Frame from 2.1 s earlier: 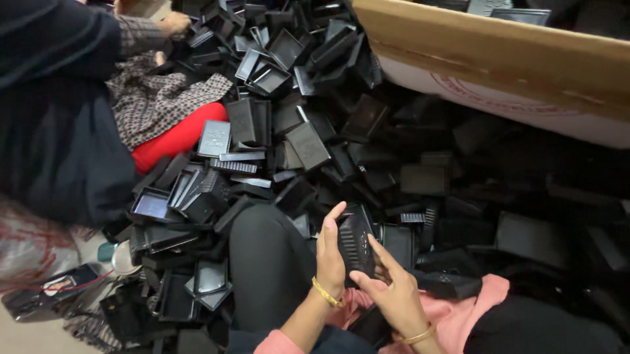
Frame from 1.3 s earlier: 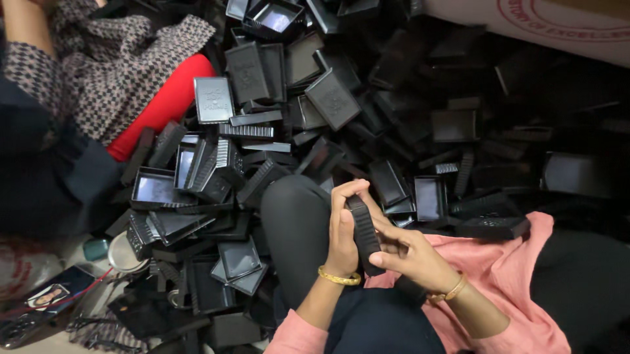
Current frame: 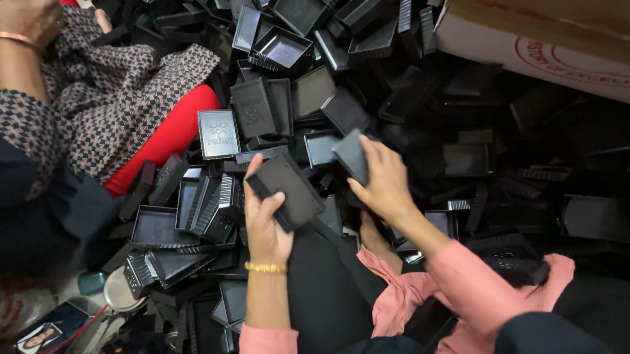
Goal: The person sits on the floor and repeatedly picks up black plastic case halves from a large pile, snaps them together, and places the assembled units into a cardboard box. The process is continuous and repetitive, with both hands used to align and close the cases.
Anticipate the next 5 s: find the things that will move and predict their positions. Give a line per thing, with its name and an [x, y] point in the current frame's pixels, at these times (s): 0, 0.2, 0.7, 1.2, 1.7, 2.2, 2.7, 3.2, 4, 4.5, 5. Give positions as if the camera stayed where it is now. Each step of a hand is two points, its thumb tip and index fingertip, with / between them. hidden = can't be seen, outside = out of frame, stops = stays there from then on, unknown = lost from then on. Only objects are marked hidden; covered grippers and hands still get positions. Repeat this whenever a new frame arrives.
black plastic case tray: [286, 191] [320, 202] [347, 217] [353, 229] hidden hidden hidden hidden hidden hidden hidden
black ribbed case lid: [352, 157] [373, 190] [354, 214] [357, 221] hidden hidden hidden hidden hidden hidden hidden
black plastic case tray: [323, 148] [323, 148] [323, 148] [323, 148] [349, 176] [358, 196] [374, 213] [382, 236] hidden hidden hidden
black ribbed case lid: hidden hidden hidden hidden [409, 146] [420, 185] [382, 211] [382, 226] hidden hidden hidden
black plastic case tray: hidden hidden hidden hidden hidden hidden hidden hidden [361, 168] [360, 209] [382, 214]
black ribbed case lid: hidden hidden hidden hidden hidden hidden hidden hidden [420, 176] [380, 213] [390, 211]
left hand: [279, 195]/[261, 159] [276, 193]/[297, 164] [323, 195]/[347, 174] [312, 190]/[325, 196] [335, 160]/[330, 152] [329, 182]/[341, 164] [357, 195]/[376, 177] [340, 192]/[346, 205] [345, 170]/[335, 149] [336, 180]/[361, 172] [366, 189]/[384, 177]
right hand: [351, 182]/[366, 134] [363, 229]/[382, 178] [354, 245]/[361, 200] [369, 243]/[375, 216] [416, 146]/[402, 122] [409, 218]/[430, 171] [378, 235]/[392, 197] [383, 257]/[392, 233] [424, 199]/[406, 164] [376, 248]/[391, 217] [400, 239]/[399, 204]

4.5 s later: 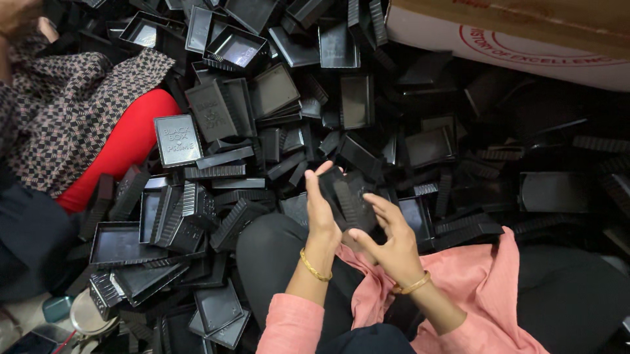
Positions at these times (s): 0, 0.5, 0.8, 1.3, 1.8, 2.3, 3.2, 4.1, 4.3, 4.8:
black plastic case tray: [334, 200] [355, 202] [356, 235] [412, 102] hidden hidden hidden hidden hidden hidden
black ribbed case lid: [353, 202] [362, 198] [363, 228] [417, 95] hidden hidden hidden hidden hidden hidden
black plastic case tray: hidden hidden hidden hidden [300, 136] [339, 210] [352, 231] hidden hidden hidden
black ribbed case lid: hidden hidden hidden hidden hidden [405, 181] [359, 220] hidden hidden hidden
black plastic case tray: hidden hidden hidden hidden hidden hidden hidden [322, 184] [348, 200] [353, 212]
black ribbed case lid: hidden hidden hidden hidden hidden hidden [390, 157] [392, 162] [401, 198] [371, 215]
left hand: [308, 173]/[332, 163] [336, 178]/[354, 165] [337, 181]/[348, 203] [312, 141]/[319, 145] [328, 163]/[323, 156] [303, 187]/[334, 173] [326, 184]/[323, 203] [315, 174]/[308, 150] [346, 198]/[338, 171] [333, 181]/[359, 172]
right hand: [352, 236]/[364, 204] [374, 225]/[371, 191] [378, 243]/[360, 223] [426, 154]/[447, 145] [335, 174]/[343, 139] [403, 193]/[431, 175] [362, 250]/[369, 229] [404, 182]/[404, 172] [415, 196]/[416, 179] [372, 232]/[382, 194]

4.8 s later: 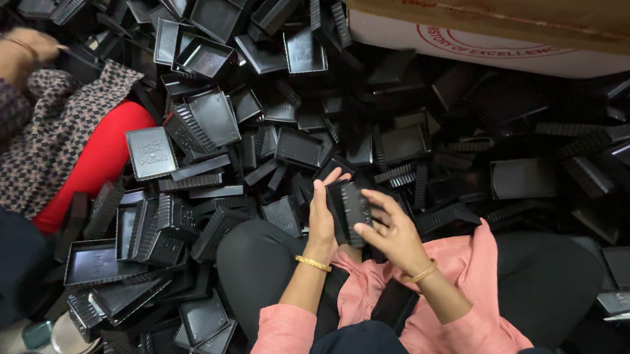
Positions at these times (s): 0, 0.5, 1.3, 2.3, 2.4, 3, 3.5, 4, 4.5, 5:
black plastic case tray: [339, 211] [346, 229] hidden hidden hidden hidden hidden hidden hidden hidden
black plastic case tray: hidden hidden hidden [330, 220] [334, 223] [349, 237] [357, 196] hidden hidden hidden
black ribbed case lid: hidden hidden hidden [350, 219] [352, 223] [356, 231] [363, 186] hidden hidden hidden
black plastic case tray: hidden hidden hidden hidden hidden hidden hidden [302, 189] [320, 211] [317, 217]
black ribbed case lid: hidden hidden hidden hidden hidden hidden hidden [357, 197] [358, 204] [331, 214]
left hand: [316, 182]/[342, 171] [325, 180]/[329, 194] [275, 166]/[272, 154] [308, 195]/[330, 189] [309, 195]/[333, 186] [335, 199]/[348, 205] [312, 180]/[313, 186] [305, 190]/[295, 173] [285, 185]/[318, 172] [295, 190]/[323, 179]
right hand: [358, 229]/[365, 192] [365, 225]/[356, 213] [375, 185]/[373, 147] [347, 248]/[361, 225] [348, 256]/[361, 216] [365, 248]/[352, 223] [374, 209]/[384, 190] [344, 207]/[364, 178] [375, 232]/[385, 218] [344, 244]/[350, 230]

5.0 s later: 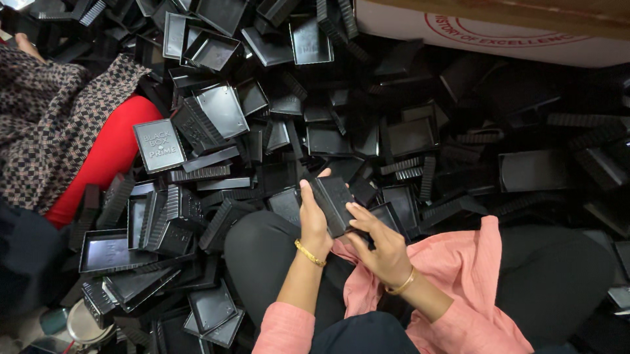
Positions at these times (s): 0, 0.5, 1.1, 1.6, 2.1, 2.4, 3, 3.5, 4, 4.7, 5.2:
black plastic case tray: [323, 208] [341, 211] hidden hidden hidden hidden hidden hidden hidden hidden hidden
black plastic case tray: [328, 140] [328, 140] [324, 147] [316, 196] [349, 215] [351, 216] [350, 228] hidden hidden hidden hidden
black ribbed case lid: hidden hidden hidden [383, 202] [368, 208] [362, 211] [355, 218] hidden hidden hidden hidden
black plastic case tray: hidden hidden hidden hidden hidden hidden hidden hidden [332, 189] [341, 208] [340, 211]
black ribbed case lid: hidden hidden [390, 241] [390, 241] [390, 241] [390, 241] [390, 241] [390, 241] [392, 209] [355, 205] [352, 207]
left hand: [301, 181]/[329, 171] [309, 186]/[331, 189] [351, 167]/[344, 164] [288, 175]/[315, 159] [334, 187]/[357, 181] [337, 188]/[356, 178] [312, 187]/[327, 199] [266, 137]/[260, 101] [346, 201]/[333, 158] [315, 179]/[336, 166] [313, 183]/[339, 166]
right hand: [350, 234]/[355, 220] [359, 231]/[372, 216] [417, 141]/[407, 130] [397, 200]/[392, 181] [369, 225]/[382, 189] [361, 232]/[369, 198] [359, 242]/[364, 225] [484, 136]/[471, 146] [387, 218]/[395, 183] [349, 238]/[368, 199] [346, 241]/[358, 200]

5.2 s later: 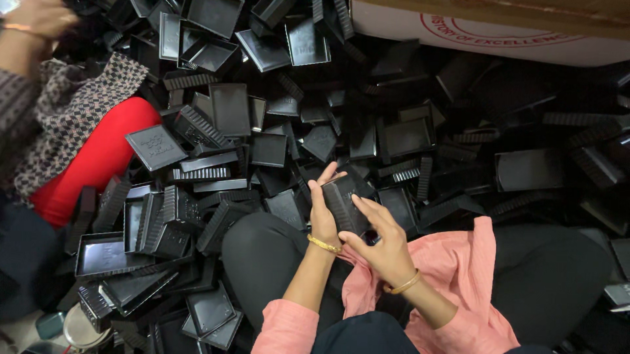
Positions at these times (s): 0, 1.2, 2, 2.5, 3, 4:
black plastic case tray: hidden [274, 159] [335, 226] [345, 225] [352, 251] hidden
black ribbed case lid: hidden [390, 203] [355, 216] [355, 221] [359, 243] hidden
black plastic case tray: hidden hidden [236, 182] [236, 182] [236, 182] [257, 177]
left hand: [308, 181]/[335, 164] [270, 180]/[272, 168] [312, 193]/[340, 181] [322, 194]/[349, 183] [337, 200]/[334, 215] [276, 197]/[275, 160]
right hand: [342, 239]/[354, 198] [373, 203]/[397, 168] [350, 235]/[361, 198] [357, 238]/[359, 201] [369, 248]/[347, 244] [336, 200]/[339, 168]

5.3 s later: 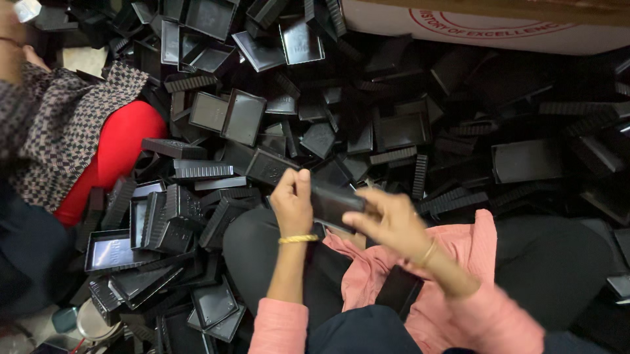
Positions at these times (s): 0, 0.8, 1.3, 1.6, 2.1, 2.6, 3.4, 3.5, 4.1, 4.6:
black plastic case tray: hidden [308, 178] [343, 222] [338, 218] [355, 228] [370, 175] hidden hidden hidden hidden
black ribbed case lid: hidden [362, 221] [361, 218] [361, 214] [362, 221] [374, 166] hidden hidden hidden hidden
black plastic case tray: hidden hidden hidden hidden hidden hidden [319, 187] [339, 205] [355, 217] [353, 222]
black ribbed case lid: hidden hidden hidden hidden hidden hidden [390, 189] [391, 198] [365, 213] [358, 211]
left hand: [304, 165]/[298, 186] [302, 170]/[284, 153] [321, 189]/[347, 181] [318, 189]/[343, 179] [339, 189]/[349, 194] [329, 183]/[340, 184] [292, 183]/[307, 172] [303, 178]/[329, 169] [333, 182]/[361, 178] [319, 176]/[334, 192]
right hand: [344, 216]/[347, 195] [360, 222]/[362, 194] [354, 233]/[367, 195] [352, 236]/[371, 194] [364, 229]/[354, 211] [389, 187]/[402, 171] [387, 209]/[401, 180] [391, 211]/[405, 174] [359, 227]/[372, 197] [366, 237]/[372, 226]

